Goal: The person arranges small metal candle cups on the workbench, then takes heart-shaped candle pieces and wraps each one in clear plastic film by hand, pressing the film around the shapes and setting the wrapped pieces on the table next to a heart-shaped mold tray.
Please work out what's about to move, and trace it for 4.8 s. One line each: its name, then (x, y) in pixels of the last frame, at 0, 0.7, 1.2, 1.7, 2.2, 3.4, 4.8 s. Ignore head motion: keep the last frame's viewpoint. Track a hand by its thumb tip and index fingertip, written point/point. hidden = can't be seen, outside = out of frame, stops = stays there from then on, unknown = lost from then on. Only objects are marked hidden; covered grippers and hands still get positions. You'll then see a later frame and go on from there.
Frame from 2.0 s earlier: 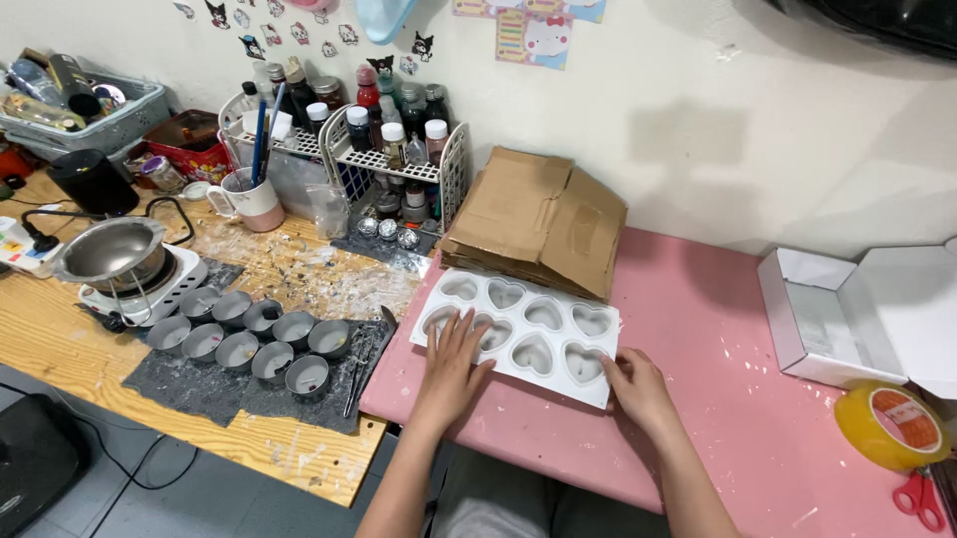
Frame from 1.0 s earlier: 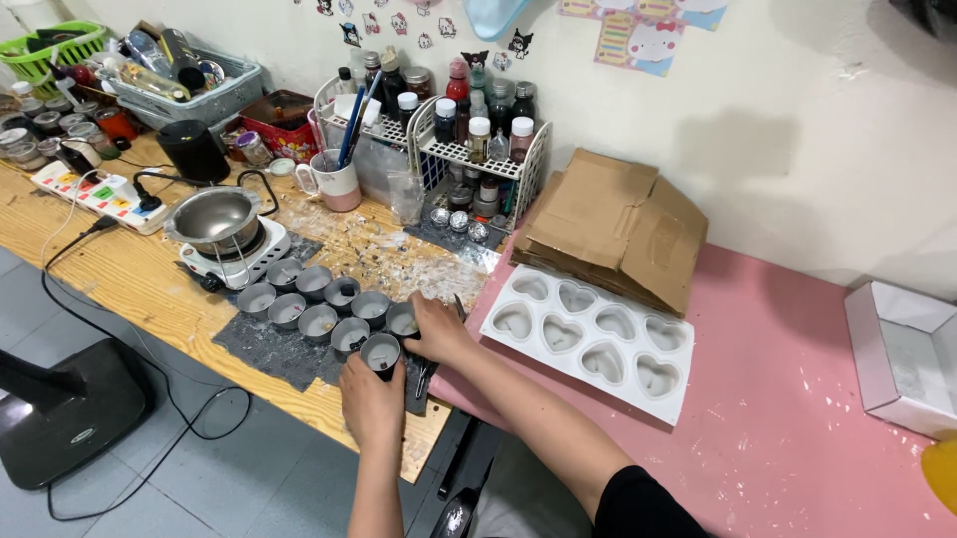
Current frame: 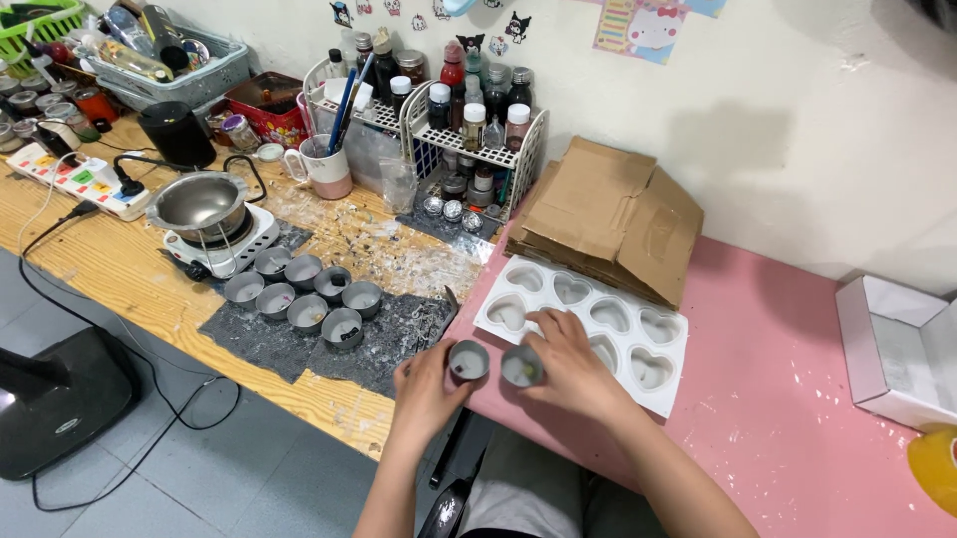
small metal candle cup with silver charm: (468, 362) (485, 348) stops
small metal candle cup with black bow: (341, 327) (341, 327) (341, 327) (339, 328) (339, 332) (574, 387) (559, 385)
small metal candle cup with pale charm: (362, 299) (362, 299) (362, 299) (362, 302) (371, 295) (619, 407) (597, 403)
small metal candle cup with black charm: (332, 282) (332, 282) (332, 282) (332, 282) (332, 282) (332, 282) (362, 264)
left hand: (472, 386)/(452, 343) (529, 385)/(496, 314) (541, 376)/(526, 320) (380, 342)/(327, 322) (364, 337)/(315, 329) (572, 419)/(569, 360) (320, 318)/(280, 320)
right hand: (527, 395)/(525, 344) (590, 390)/(594, 338) (585, 401)/(579, 339) (394, 328)/(374, 282) (362, 316)/(379, 276) (605, 430)/(634, 389) (343, 282)/(372, 246)

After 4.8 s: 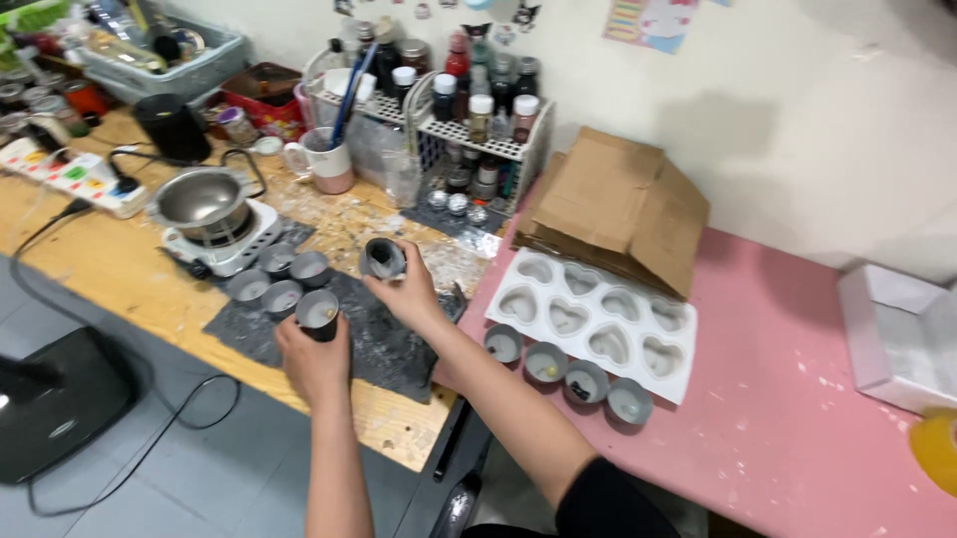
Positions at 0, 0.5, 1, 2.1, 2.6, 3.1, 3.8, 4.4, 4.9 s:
small metal candle cup with orange charm: (317, 312) (665, 425) (682, 421) (661, 407) stops
small metal candle cup with black charm: (383, 260) (752, 430) (724, 433) (706, 418) stops
small metal candle cup with pink charm: (283, 297) (283, 297) (283, 297) (280, 295) (287, 299) (760, 432) (749, 440) stops
small metal candle cup with light pink charm: (309, 267) (309, 267) (309, 267) (306, 268) (362, 261) (841, 452) (805, 456) stops
left hand: (340, 316)/(300, 318) (664, 455)/(661, 394) (679, 450)/(689, 390) (306, 304)/(266, 297) (314, 295)/(263, 289) (772, 469)/(782, 412) (696, 438)/(706, 355) (277, 287)/(220, 288) (270, 285)/(214, 280)
right hand: (364, 278)/(391, 241) (731, 444)/(783, 411) (712, 454)/(754, 416) (314, 291)/(319, 245) (345, 284)/(372, 238) (824, 473)/(886, 439) (735, 438)/(812, 382) (305, 281)/(304, 221) (280, 269)/(286, 227)

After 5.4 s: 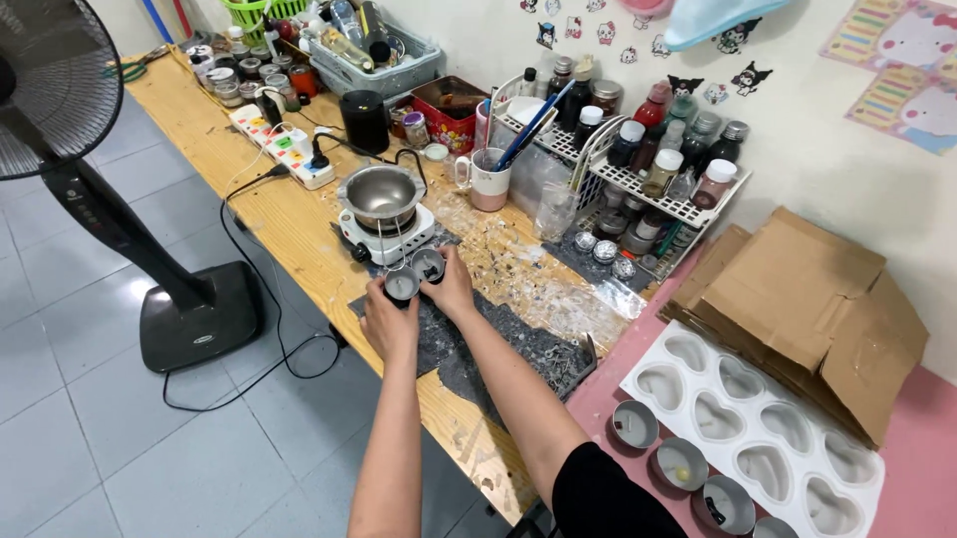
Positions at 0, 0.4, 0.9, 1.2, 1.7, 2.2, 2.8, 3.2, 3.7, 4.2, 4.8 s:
small metal candle cup: (401, 285) (400, 287) (389, 297) (432, 297) outside outside outside outside stops
small metal candle cup with dark bow: (428, 266) (430, 270) (468, 334) (661, 477) outside outside outside stops
left hand: (417, 298)/(383, 281) (418, 301)/(383, 278) (415, 301)/(373, 287) (456, 310)/(412, 288) outside outside outside outside outside outside/(863, 516) outside/(854, 505)
right hand: (419, 281)/(439, 251) (422, 289)/(439, 248) (443, 348)/(473, 316) (631, 503)/(652, 442) outside outside outside outside outside outside outside

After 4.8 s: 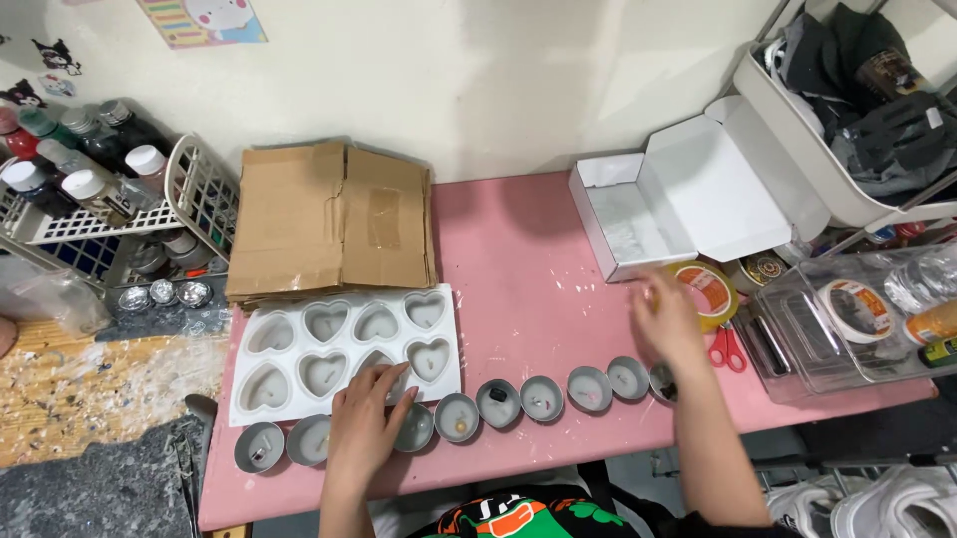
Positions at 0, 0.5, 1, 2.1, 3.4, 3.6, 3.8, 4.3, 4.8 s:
crumpled clear plastic film: (149, 377) (149, 377) (199, 360) (197, 356) (168, 367) (167, 368) (179, 361) (172, 351) (130, 318)
left hand: (414, 392)/(404, 363) (325, 392)/(313, 371) (196, 362)/(131, 378) (220, 357)/(181, 355) (146, 377)/(137, 379) (144, 383)/(137, 380) (151, 384)/(138, 368) (193, 373)/(146, 359) (201, 376)/(123, 365)
right hand: (631, 293)/(630, 272) (539, 335)/(533, 303) (493, 375)/(478, 345) (299, 394)/(277, 371) (201, 366)/(215, 327) (204, 363)/(212, 326) (215, 342)/(205, 306) (196, 360)/(215, 326) (147, 318)/(152, 304)

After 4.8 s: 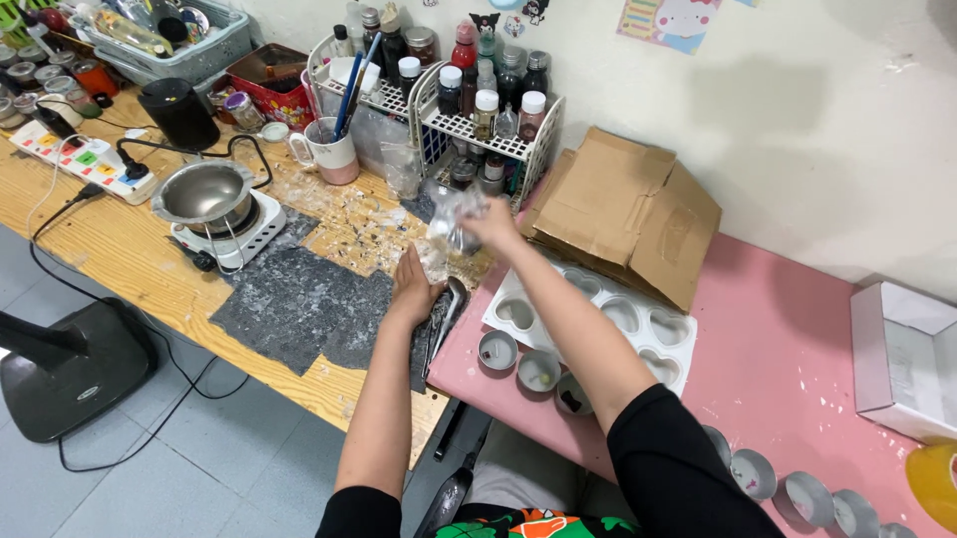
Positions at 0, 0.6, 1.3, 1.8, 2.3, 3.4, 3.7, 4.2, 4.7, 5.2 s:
crumpled clear plastic film: (456, 217) (577, 255) (848, 403) outside outside stops
flattened brown cardboard box: (627, 211) (627, 211) (627, 211) (627, 211) (627, 211) (690, 191) (781, 234) (813, 346) (785, 343) (776, 306)
left hand: (448, 283)/(409, 243) (559, 305)/(557, 300) (713, 404)/(712, 401) (544, 328)/(535, 317) (506, 309)/(506, 300) (654, 337)/(649, 303) (726, 350)/(705, 287) (702, 351)/(701, 314) (702, 345)/(708, 307) (722, 378)/(729, 334)
right hand: (456, 221)/(460, 213) (575, 276)/(581, 255) (826, 410)/(846, 403) outside outside (818, 276)/(810, 259) (949, 346)/(934, 327) (940, 453)/(940, 431) (877, 458)/(890, 427) (843, 399)/(848, 379)

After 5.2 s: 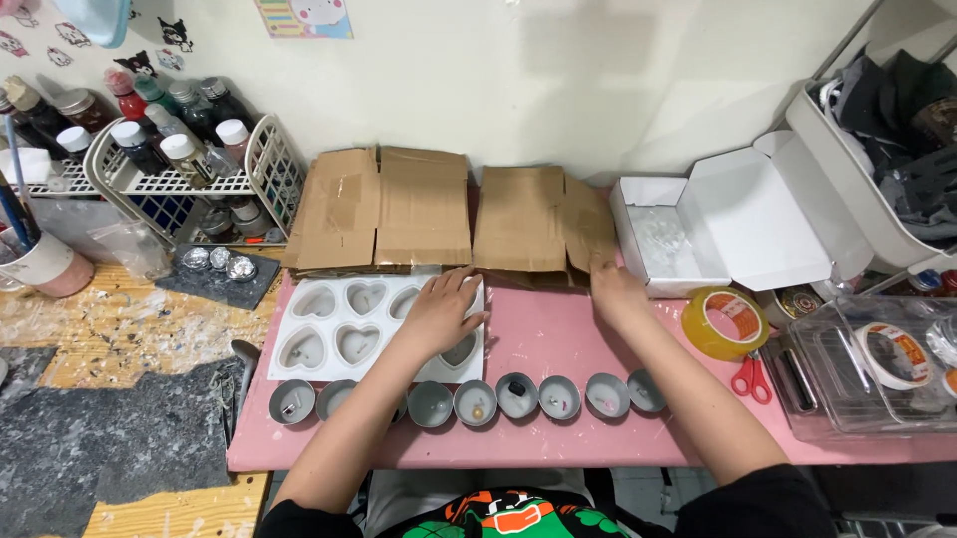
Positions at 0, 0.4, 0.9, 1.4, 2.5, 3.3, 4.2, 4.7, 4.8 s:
left hand: (483, 316)/(475, 275) (431, 327)/(440, 306) (456, 326)/(443, 290) (466, 317)/(446, 272) (466, 323)/(443, 271) (460, 320)/(452, 276) (451, 304)/(457, 301) (448, 294)/(454, 290) (444, 292)/(451, 287)
right hand: (603, 279)/(602, 261) (587, 299)/(583, 260) (479, 289)/(474, 292) (470, 286)/(469, 279) (460, 288)/(466, 281) (468, 287)/(468, 273) (471, 304)/(469, 275) (470, 324)/(475, 293) (469, 325)/(473, 292)

